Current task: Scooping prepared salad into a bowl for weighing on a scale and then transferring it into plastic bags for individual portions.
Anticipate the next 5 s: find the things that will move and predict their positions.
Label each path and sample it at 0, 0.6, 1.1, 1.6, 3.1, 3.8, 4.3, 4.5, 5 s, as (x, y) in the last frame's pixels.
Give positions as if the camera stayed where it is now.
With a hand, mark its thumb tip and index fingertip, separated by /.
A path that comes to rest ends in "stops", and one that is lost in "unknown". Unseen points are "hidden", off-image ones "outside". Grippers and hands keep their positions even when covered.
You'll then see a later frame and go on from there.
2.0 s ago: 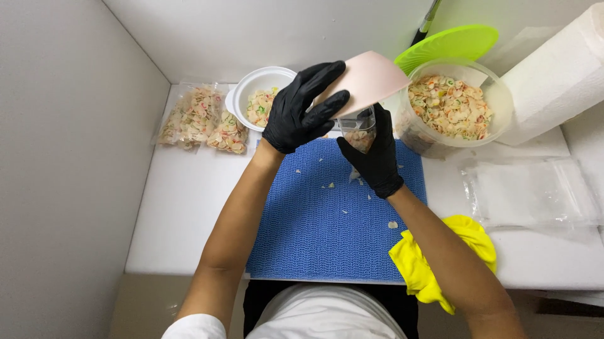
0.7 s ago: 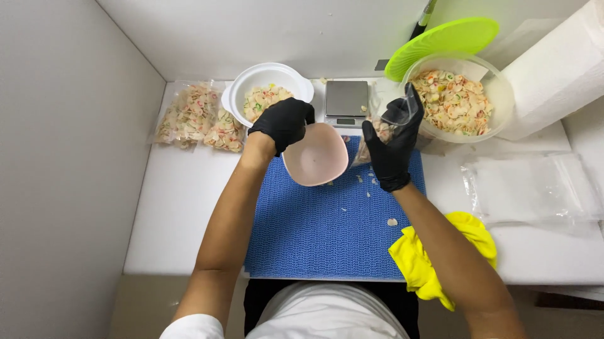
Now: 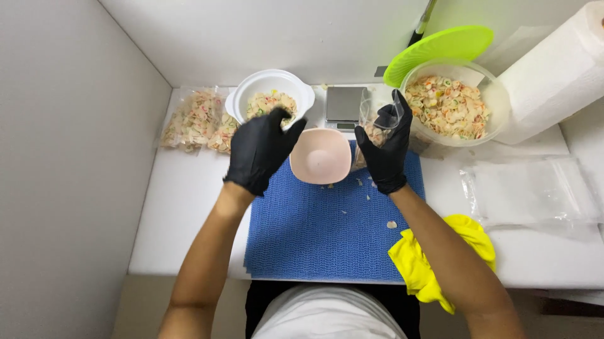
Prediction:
small pink bowl: (320, 156) (229, 182) (206, 185) (347, 86) (352, 89) stops
clear zip bag of food: (374, 130) (368, 135) (371, 135) (401, 128) (393, 124) (349, 131) (335, 141) (334, 141) (327, 148)
left hand: (304, 124)/(287, 119) (202, 187)/(198, 184) (182, 189)/(178, 188) (322, 96)/(322, 82) (336, 140)/(335, 125) (358, 176)/(341, 108) (327, 126)/(328, 111) (326, 120)/(321, 110) (306, 115)/(310, 109)
right hand: (356, 124)/(398, 91) (350, 130)/(388, 93) (352, 129)/(391, 94) (397, 109)/(454, 91) (390, 121)/(441, 99) (349, 112)/(391, 79) (350, 120)/(356, 109) (355, 115)/(358, 109) (349, 117)/(354, 122)

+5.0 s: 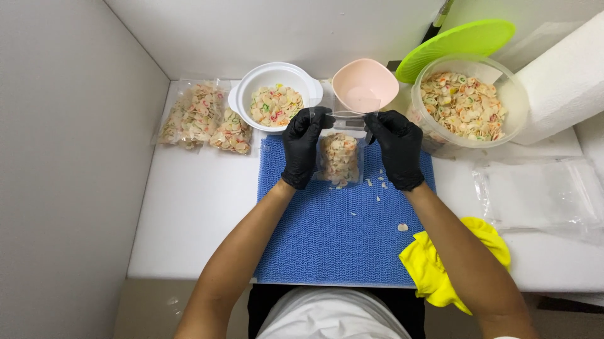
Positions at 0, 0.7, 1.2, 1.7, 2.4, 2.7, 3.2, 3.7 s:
clear zip bag of food: (341, 149) (341, 153) (342, 153) (341, 153) (365, 137) (358, 145) (346, 143) (143, 73)
left hand: (319, 113)/(324, 107) (342, 124)/(334, 115) (347, 126)/(339, 118) (345, 124)/(339, 119) (298, 115)/(333, 114) (301, 115)/(332, 114) (358, 167)/(345, 132) (167, 97)/(133, 83)
right hand: (365, 116)/(370, 121) (357, 118)/(369, 135) (357, 121)/(361, 117) (354, 124)/(359, 114) (405, 109)/(395, 101) (393, 108)/(371, 103) (401, 114)/(382, 109) (341, 142)/(331, 148)

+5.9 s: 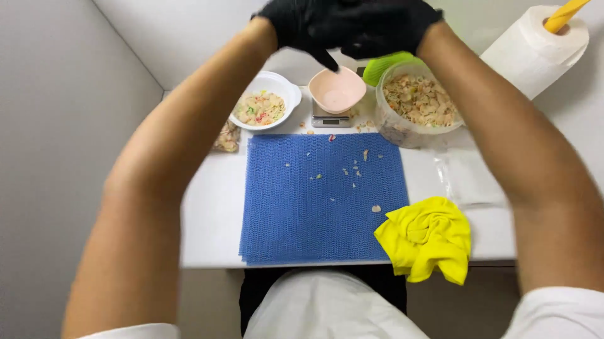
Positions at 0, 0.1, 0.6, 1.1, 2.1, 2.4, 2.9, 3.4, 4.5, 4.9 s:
left hand: (346, 83)/(378, 21) (366, 89)/(378, 16) (407, 217)/(389, 215) (404, 210)/(407, 201) (404, 212)/(409, 202) (402, 223)/(404, 215) (402, 217)/(390, 213) (394, 185)/(395, 188) stops
right hand: (377, 38)/(348, 24) (377, 75)/(357, 59) (416, 103)/(416, 83) (322, 137)/(316, 125) (314, 111)/(312, 96) (317, 139)/(312, 123) (318, 133)/(314, 119) (398, 90)/(408, 65) (379, 105)/(392, 77) (378, 107)/(393, 80)

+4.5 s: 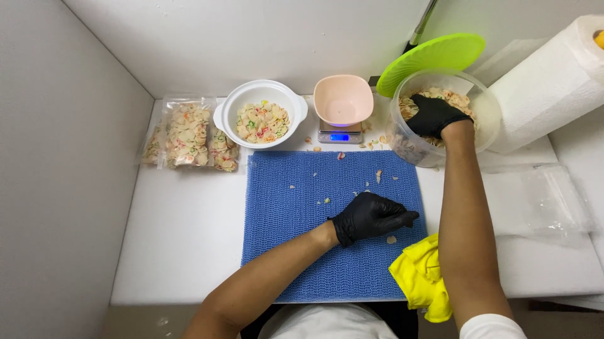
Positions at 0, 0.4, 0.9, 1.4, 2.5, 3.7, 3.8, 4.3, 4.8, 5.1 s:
handful of colorful food flakes: hidden (427, 101) (429, 95) (455, 83) (340, 106) stops
left hand: (412, 219)/(413, 216) (410, 218)/(412, 216) (410, 222)/(411, 223) (410, 222)/(409, 222) (410, 232)/(406, 227) (410, 226)/(410, 224) (410, 226)/(410, 226) (411, 226)/(405, 232) stops
right hand: (393, 124)/(407, 90) (392, 125)/(408, 93) (420, 109)/(423, 92) (439, 98)/(451, 73) (341, 93)/(338, 76) (401, 138)/(413, 102) (396, 140)/(409, 106) (411, 128)/(418, 98) (429, 112)/(433, 94) (430, 111)/(435, 93)

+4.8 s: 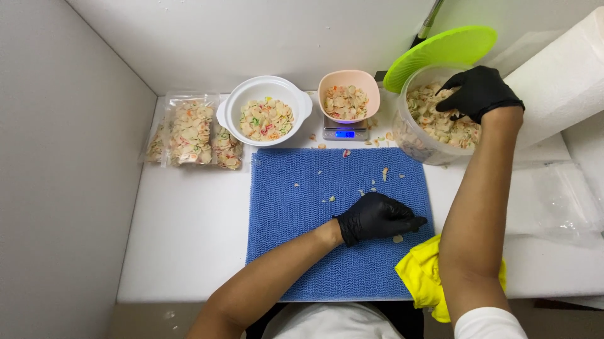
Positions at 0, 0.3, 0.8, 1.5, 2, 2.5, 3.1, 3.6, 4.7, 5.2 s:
left hand: (417, 228)/(410, 231) (418, 227)/(410, 232) (418, 227)/(412, 231) (414, 226)/(411, 225) (418, 224)/(410, 232) (419, 225)/(407, 232) (419, 226)/(409, 231) (419, 226)/(406, 233) (417, 224)/(411, 228) (416, 225)/(410, 216)
right hand: (438, 109)/(442, 90) (439, 107)/(444, 89) (446, 97)/(455, 78) (345, 95)/(340, 73) (448, 36)/(439, 30) (451, 66)/(454, 77) (433, 114)/(428, 103) (438, 94)/(438, 87) (440, 109)/(447, 87) (263, 134)/(253, 118)

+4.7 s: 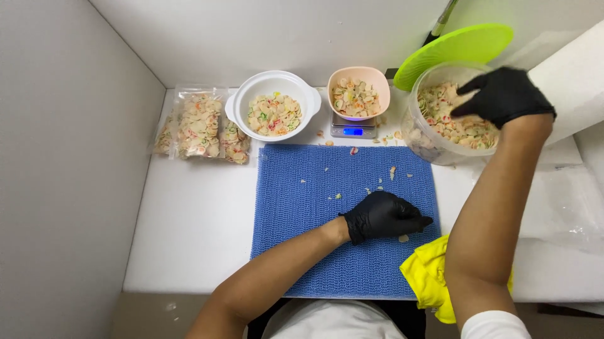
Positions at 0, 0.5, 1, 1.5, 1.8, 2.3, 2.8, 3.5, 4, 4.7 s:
left hand: (424, 225)/(417, 229) (423, 225)/(417, 216) (424, 223)/(422, 215) (424, 220)/(415, 225) (428, 221)/(412, 228) (428, 222)/(415, 228) (417, 210)/(413, 213) (413, 232)/(411, 226) (408, 237)/(416, 220) (411, 231)/(411, 222)
right hand: (451, 109)/(460, 87) (271, 130)/(261, 114) (278, 107)/(272, 104) (346, 81)/(343, 60) (389, 50)/(390, 49) (398, 45)/(399, 53) (285, 125)/(281, 116) (341, 62)/(337, 55) (272, 132)/(266, 129) (294, 90)/(290, 83)

